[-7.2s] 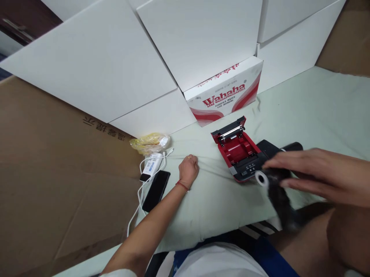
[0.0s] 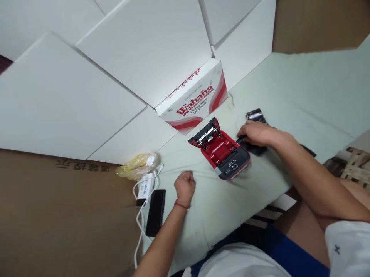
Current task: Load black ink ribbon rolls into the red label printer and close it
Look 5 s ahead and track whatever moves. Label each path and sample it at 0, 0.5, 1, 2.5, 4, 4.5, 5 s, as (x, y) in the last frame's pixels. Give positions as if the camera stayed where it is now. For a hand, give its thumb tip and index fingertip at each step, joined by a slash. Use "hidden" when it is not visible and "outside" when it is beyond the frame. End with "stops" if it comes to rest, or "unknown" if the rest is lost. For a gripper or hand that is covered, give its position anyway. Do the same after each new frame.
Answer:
thick black ribbon roll: (250, 144) (238, 149) (224, 155) (218, 155) (218, 155) (223, 148) (231, 140)
left hand: (188, 182)/(192, 182) (188, 182)/(193, 182) (208, 195)/(216, 177) (238, 196)/(243, 193) (220, 175)/(208, 161) (186, 183)/(187, 183) (187, 172)/(192, 172)

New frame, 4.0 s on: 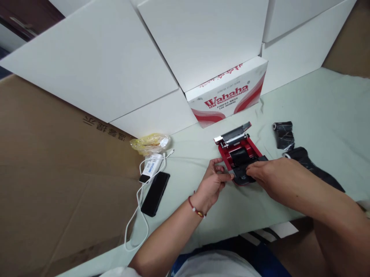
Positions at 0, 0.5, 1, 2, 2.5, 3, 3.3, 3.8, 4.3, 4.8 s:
black ribbon roll with long tail: (297, 155) (297, 155) (301, 159) (310, 165) (246, 154) (236, 155) (236, 156) (239, 157) hidden hidden
thick black ribbon roll: (239, 157) (250, 153) (266, 147) (276, 160) stops
left hand: (236, 178)/(223, 161) (194, 175)/(195, 175) (196, 164)/(200, 166) (197, 163)/(200, 164) (198, 163)/(201, 164) (197, 164)/(202, 165) (197, 164)/(202, 166) (217, 138)/(224, 133) (223, 179)/(243, 165) (235, 175)/(214, 149)

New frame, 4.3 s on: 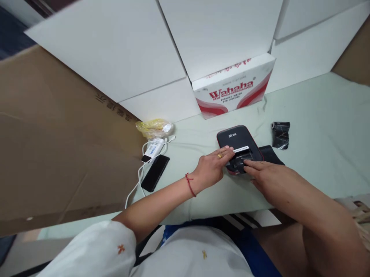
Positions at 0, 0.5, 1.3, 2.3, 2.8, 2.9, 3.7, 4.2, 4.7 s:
black ribbon roll with long tail: hidden hidden (234, 147) (296, 152) stops
thick black ribbon roll: (267, 154) (267, 154) hidden (271, 156) (292, 171) (298, 175) (235, 147) stops
left hand: (217, 165)/(236, 154) (227, 162)/(212, 138) (196, 147)/(200, 149) (197, 149)/(200, 149) (198, 149)/(201, 148) (198, 149)/(201, 149) (198, 149)/(202, 148) (200, 141)/(205, 138) (223, 145)/(231, 136)
right hand: (258, 178)/(241, 169) (259, 178)/(241, 168) (238, 140)/(235, 142) (272, 145)/(266, 143) unknown

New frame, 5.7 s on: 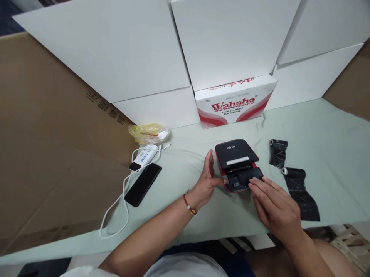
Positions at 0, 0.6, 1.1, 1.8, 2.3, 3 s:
black ribbon roll with long tail: (295, 174) (295, 174) (295, 174) (294, 173) (269, 168) (235, 162)
thick black ribbon roll: hidden (232, 161) (278, 165) (266, 172) (266, 172) hidden
left hand: (225, 181)/(211, 150) (193, 157)/(195, 157) (196, 158)/(199, 161) stops
right hand: (255, 193)/(247, 186) (238, 156)/(234, 159) (283, 175)/(268, 159) (305, 170)/(298, 165) unknown

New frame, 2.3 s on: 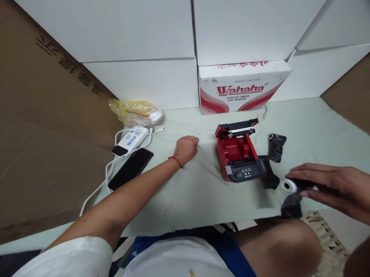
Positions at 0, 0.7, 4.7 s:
black ribbon roll with long tail: (266, 162) (234, 153) (298, 170)
thick black ribbon roll: (265, 165) hidden (246, 161)
left hand: (192, 146)/(195, 147) (192, 146)/(196, 147) (184, 147)/(188, 148)

